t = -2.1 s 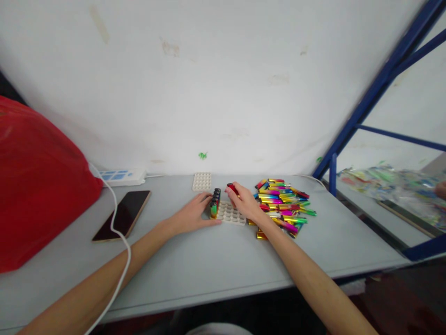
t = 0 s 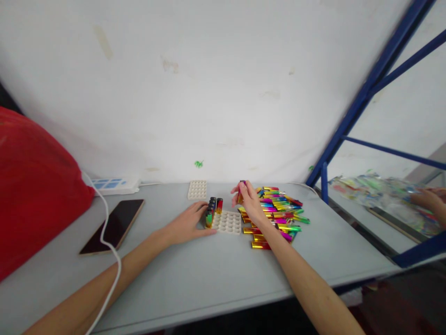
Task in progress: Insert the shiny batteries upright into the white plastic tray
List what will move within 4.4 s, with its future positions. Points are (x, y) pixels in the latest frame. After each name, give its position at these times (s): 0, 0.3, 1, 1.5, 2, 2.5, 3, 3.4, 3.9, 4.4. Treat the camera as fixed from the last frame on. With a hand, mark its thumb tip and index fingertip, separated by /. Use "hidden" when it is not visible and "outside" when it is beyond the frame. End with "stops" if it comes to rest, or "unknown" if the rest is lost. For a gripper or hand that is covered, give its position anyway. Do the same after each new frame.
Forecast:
magenta and gold shiny lighter-shaped battery: (241, 193) (241, 195) (240, 199) (229, 197) (224, 209) (219, 208) stops
blue and gold shiny lighter-shaped battery: hidden hidden hidden hidden hidden hidden (243, 204) (239, 194) (238, 197) (240, 201)

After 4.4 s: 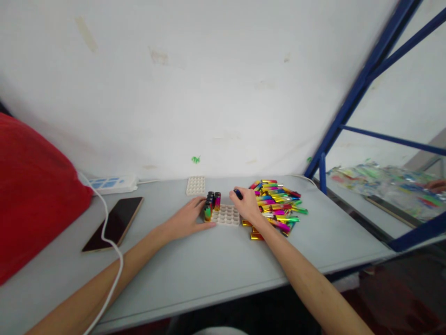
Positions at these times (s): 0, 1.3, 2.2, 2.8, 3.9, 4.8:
blue and gold shiny lighter-shaped battery: (238, 195) (222, 203) (216, 203) stops
magenta and gold shiny lighter-shaped battery: hidden hidden (249, 192) (248, 193) (237, 189) (235, 194)
right hand: (229, 192)/(237, 202) (212, 206)/(224, 210) (210, 209)/(218, 207) (248, 195)/(246, 193) (231, 183)/(230, 193) (235, 180)/(229, 199)

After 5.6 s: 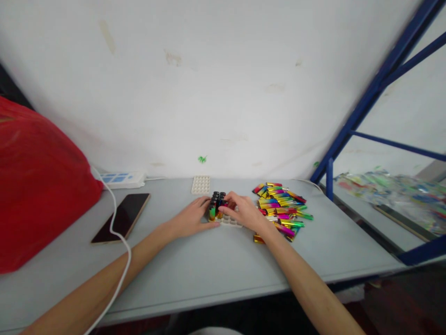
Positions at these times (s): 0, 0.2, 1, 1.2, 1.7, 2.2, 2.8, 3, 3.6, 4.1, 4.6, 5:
blue and gold shiny lighter-shaped battery: hidden hidden hidden (254, 194) (250, 187) (247, 185) (247, 191) (243, 192) (244, 192) (227, 204) (221, 208) (220, 207)
right hand: (218, 210)/(221, 205) (216, 212)/(221, 210) (257, 191)/(258, 187) (251, 196)/(255, 189) (248, 190)/(248, 176) (241, 184)/(237, 186) (238, 187)/(245, 199) (234, 188)/(240, 199) (235, 188)/(241, 198) (224, 201)/(232, 210) (219, 210)/(224, 210) (217, 216)/(223, 213)

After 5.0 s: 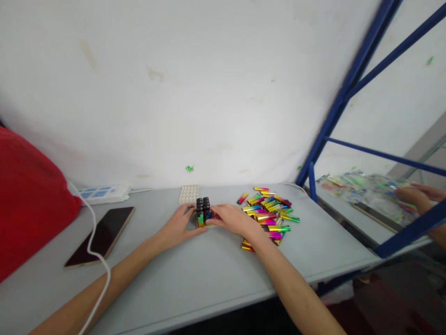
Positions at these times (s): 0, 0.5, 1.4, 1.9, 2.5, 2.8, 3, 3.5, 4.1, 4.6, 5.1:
red and gold shiny lighter-shaped battery: (261, 189) (261, 187) (233, 183) (229, 195) (230, 201) (228, 199) (222, 198) (217, 209) stops
right hand: (205, 225)/(212, 222) (258, 185)/(256, 184) (232, 177)/(233, 181) (224, 187)/(227, 199) (222, 199)/(226, 208) (219, 195)/(223, 205) (217, 199)/(219, 207) (214, 208)/(219, 213) (223, 202)/(222, 201) (235, 203)/(238, 191) (240, 180)/(239, 199)

